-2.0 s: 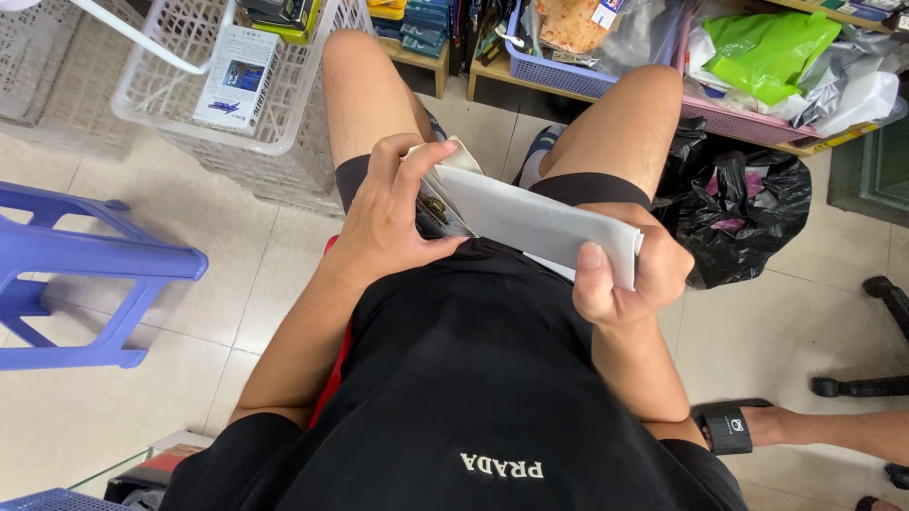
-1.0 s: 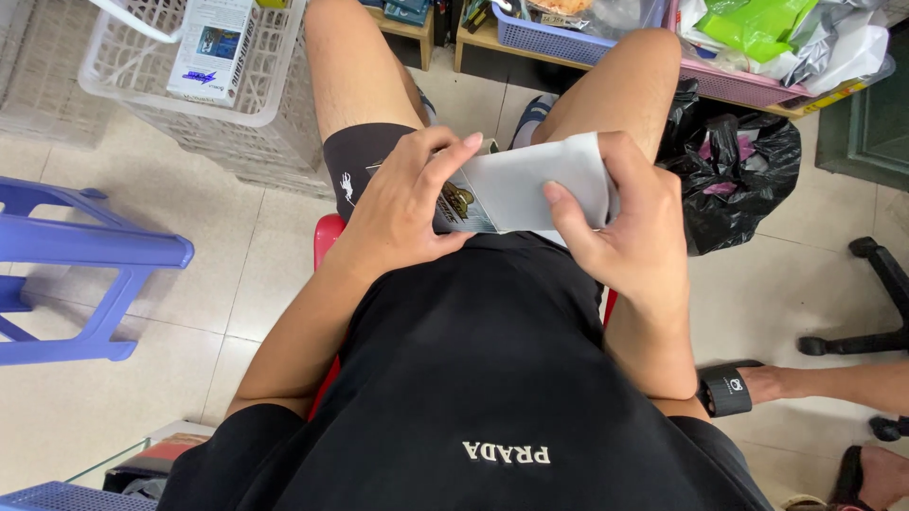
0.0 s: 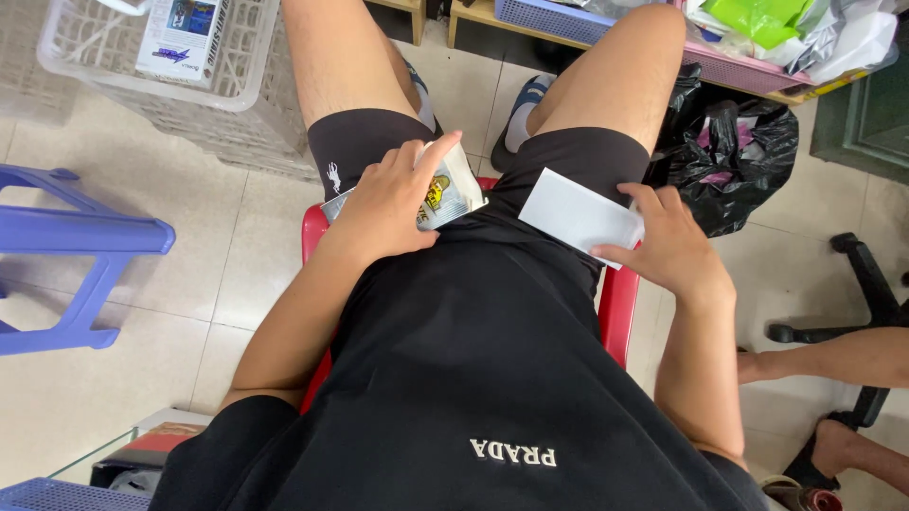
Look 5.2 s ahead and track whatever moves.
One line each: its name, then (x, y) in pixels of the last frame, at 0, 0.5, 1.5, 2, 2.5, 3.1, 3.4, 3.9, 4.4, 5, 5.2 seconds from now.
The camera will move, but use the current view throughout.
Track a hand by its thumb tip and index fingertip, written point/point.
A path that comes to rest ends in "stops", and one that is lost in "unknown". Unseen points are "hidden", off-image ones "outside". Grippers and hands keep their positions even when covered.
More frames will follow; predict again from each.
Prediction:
silver screen protector box: (419, 196) (425, 211) (381, 267) stops
white protective sleeve: (579, 217) (614, 201) (556, 223) (532, 166) (458, 109) (422, 81) (443, 88) (486, 131) (549, 183) (510, 196) (512, 194)
dark glass screen protector: hidden hidden hidden (597, 259) (517, 147) (481, 123) (492, 147) (527, 177) (586, 191) (715, 219) (663, 202)
left hand: (436, 236)/(456, 131) (463, 240)/(456, 157) (563, 261)/(574, 227) (523, 175)/(572, 159) (467, 159)/(554, 163) (422, 107)/(493, 101) (437, 114)/(499, 107) (482, 138)/(551, 171) (543, 209)/(575, 172) (500, 195)/(510, 161) (499, 194)/(506, 156)
right hand: (594, 246)/(616, 189) (670, 204)/(673, 197) (612, 215)/(622, 200) (744, 193)/(730, 180) (592, 242)/(597, 161) (483, 299)/(444, 219) (515, 294)/(453, 198) (585, 213)/(526, 105) (601, 175)/(627, 127) (836, 260)/(853, 222) (747, 217)/(792, 195)

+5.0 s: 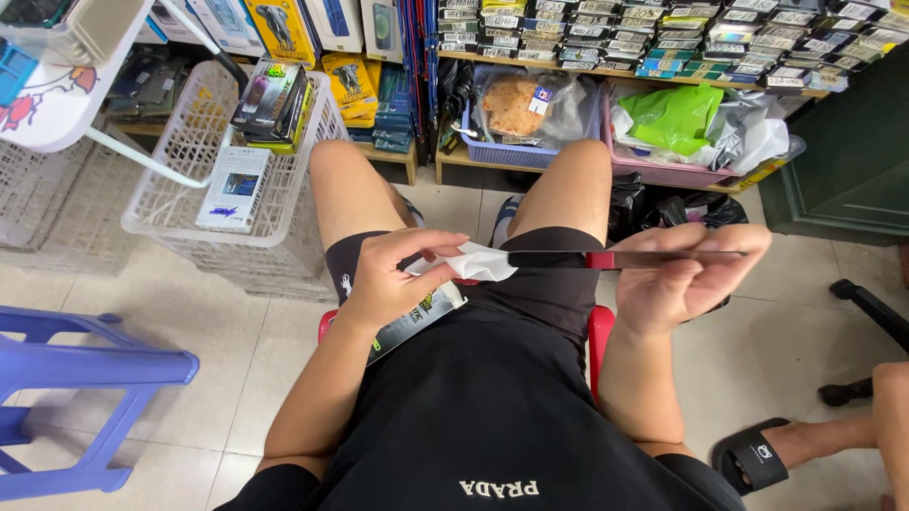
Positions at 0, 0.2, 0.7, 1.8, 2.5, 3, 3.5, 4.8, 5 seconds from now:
silver screen protector box: (415, 318) (415, 318) (415, 318) (408, 295) (416, 257) (420, 266) (422, 260) (432, 285) (434, 280)
white protective sleeve: (466, 264) (468, 262) (463, 288) (499, 236) (500, 273) (502, 285) (502, 277) hidden hidden
dark glass screen protector: (618, 258) (573, 250) (538, 245) hidden hidden hidden hidden hidden hidden
left hand: (458, 264)/(459, 237) (458, 263)/(457, 235) (463, 269)/(464, 254) (442, 268)/(431, 246) (432, 277)/(403, 210) (431, 288)/(401, 222) (437, 288)/(408, 212) (451, 312)/(416, 246) (449, 314)/(433, 255)
right hand: (699, 270)/(715, 246) (627, 249)/(662, 232) (548, 224)/(588, 204) (513, 242)/(528, 231) (539, 270)/(561, 266) (530, 285)/(549, 284) (526, 275)/(543, 273) (466, 288)/(449, 257) (470, 280)/(457, 252)

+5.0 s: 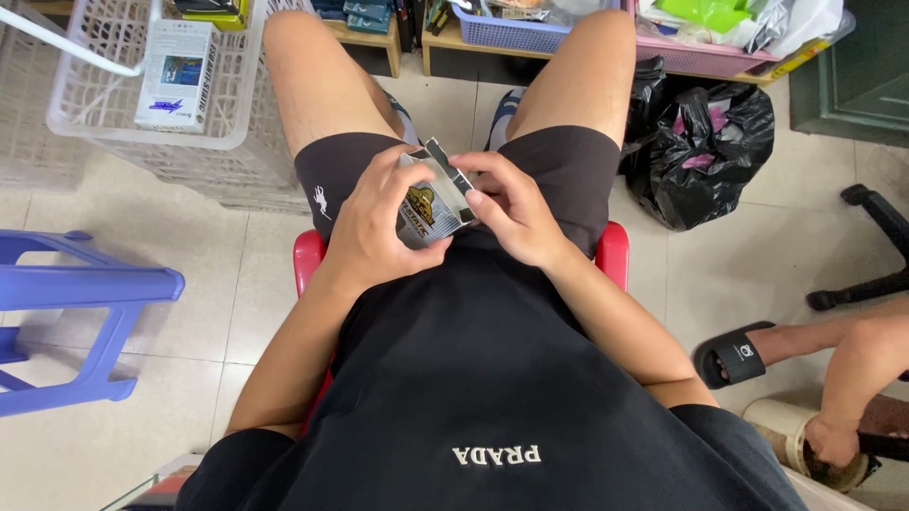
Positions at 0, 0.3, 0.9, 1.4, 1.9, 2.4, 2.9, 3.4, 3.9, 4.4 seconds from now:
silver screen protector box: (430, 203) (427, 199) (430, 194) (456, 231) (507, 164) (488, 22) outside outside outside outside
left hand: (446, 236)/(426, 170) (447, 230)/(426, 168) (445, 223)/(427, 144) (440, 271)/(497, 193) (470, 188)/(462, 91) (474, 61)/(496, 24) (457, 53)/outside (465, 68)/(450, 16) (468, 74)/(458, 31) (469, 67)/(467, 33)
right hand: (470, 197)/(454, 164) (460, 201)/(439, 170) (477, 204)/(450, 172) (484, 235)/(468, 185) (520, 174)/(514, 143) (541, 63)/(542, 24) outside outside outside outside

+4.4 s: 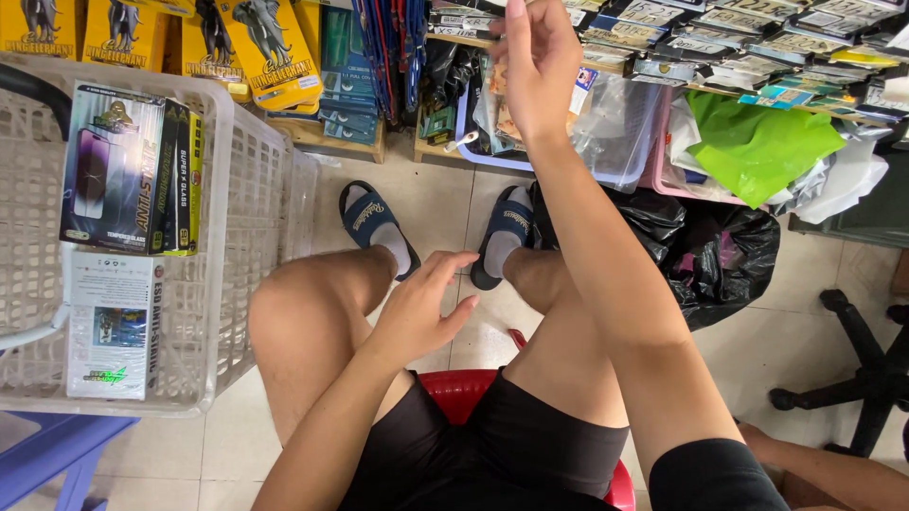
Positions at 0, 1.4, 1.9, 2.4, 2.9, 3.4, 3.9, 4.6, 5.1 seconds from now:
anti-static glass box with purple phone picture: (114, 168) (114, 168) (114, 168) (129, 162) (254, 390) (408, 490) (418, 473) (413, 454) (399, 422)
left hand: (475, 302)/(473, 257) (481, 303)/(481, 269) (435, 283)/(431, 252) (162, 211)/(64, 176) (228, 444)/(136, 391) outside outside outside/(329, 480) (358, 465)/(316, 429)

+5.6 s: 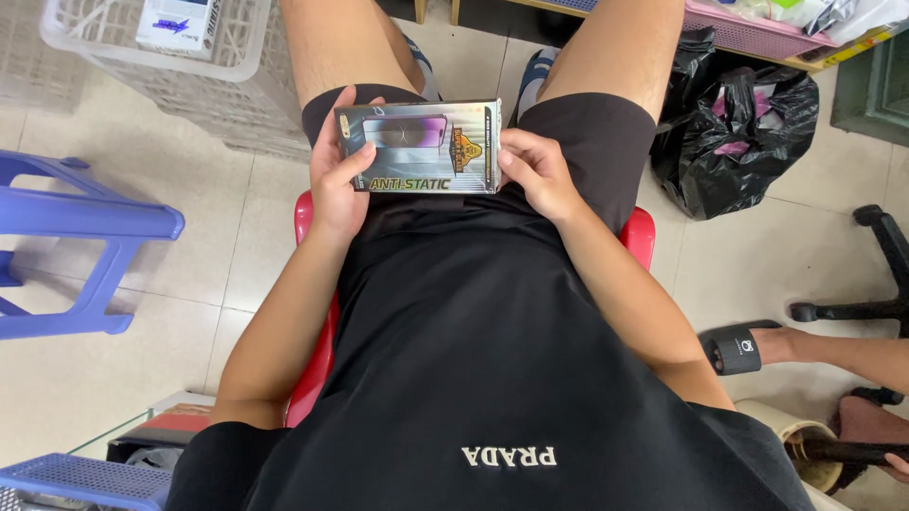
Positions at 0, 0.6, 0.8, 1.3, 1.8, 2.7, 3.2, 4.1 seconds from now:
anti-static glass box with purple phone picture: (419, 148) (419, 154) (416, 150) (417, 152) (417, 180) (458, 191) (518, 201) (375, 165)
left hand: (373, 147)/(352, 88) (375, 153)/(350, 106) (374, 152)/(349, 108) (378, 161)/(354, 122) (372, 164)/(372, 128) (360, 201)/(366, 85) (529, 294)/(572, 90) (346, 218)/(266, 125)
right hand: (503, 153)/(484, 143) (493, 155)/(496, 140) (490, 151)/(491, 138) (482, 150)/(478, 136) (474, 185)/(479, 163) (515, 208)/(553, 216) (609, 148)/(517, 123) (609, 225)/(614, 196)

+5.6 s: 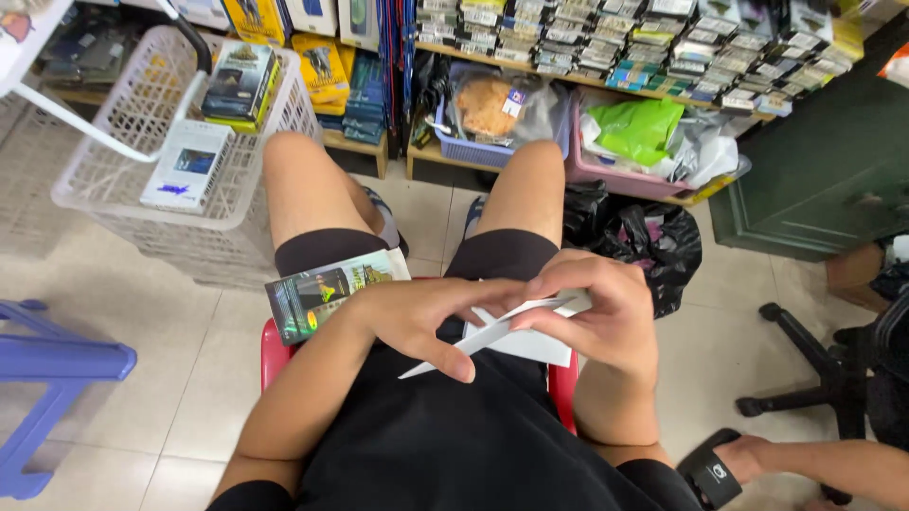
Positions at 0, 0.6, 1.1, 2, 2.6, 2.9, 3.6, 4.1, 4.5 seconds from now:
white protective sleeve: (486, 335) (450, 325) (455, 322) (440, 300) (410, 282) (346, 200) (398, 218) (440, 280) (437, 249)
dark glass screen protector: hidden hidden hidden (477, 313) (452, 279) (398, 218) (426, 243) (472, 281) (506, 251)
left hand: (467, 378)/(530, 296) (455, 357)/(501, 294) (466, 357)/(503, 294) (437, 301)/(500, 288) (406, 307)/(479, 255) (333, 217)/(436, 192) (386, 226)/(454, 247) (447, 280)/(484, 278) (437, 253)/(439, 246)
right hand: (519, 315)/(541, 285) (506, 292)/(511, 284) (498, 314)/(508, 285) (498, 273)/(494, 261) (512, 261)/(504, 195) (418, 366)/(387, 310) (469, 301)/(408, 236) (496, 249)/(489, 204) (541, 236)/(556, 214)

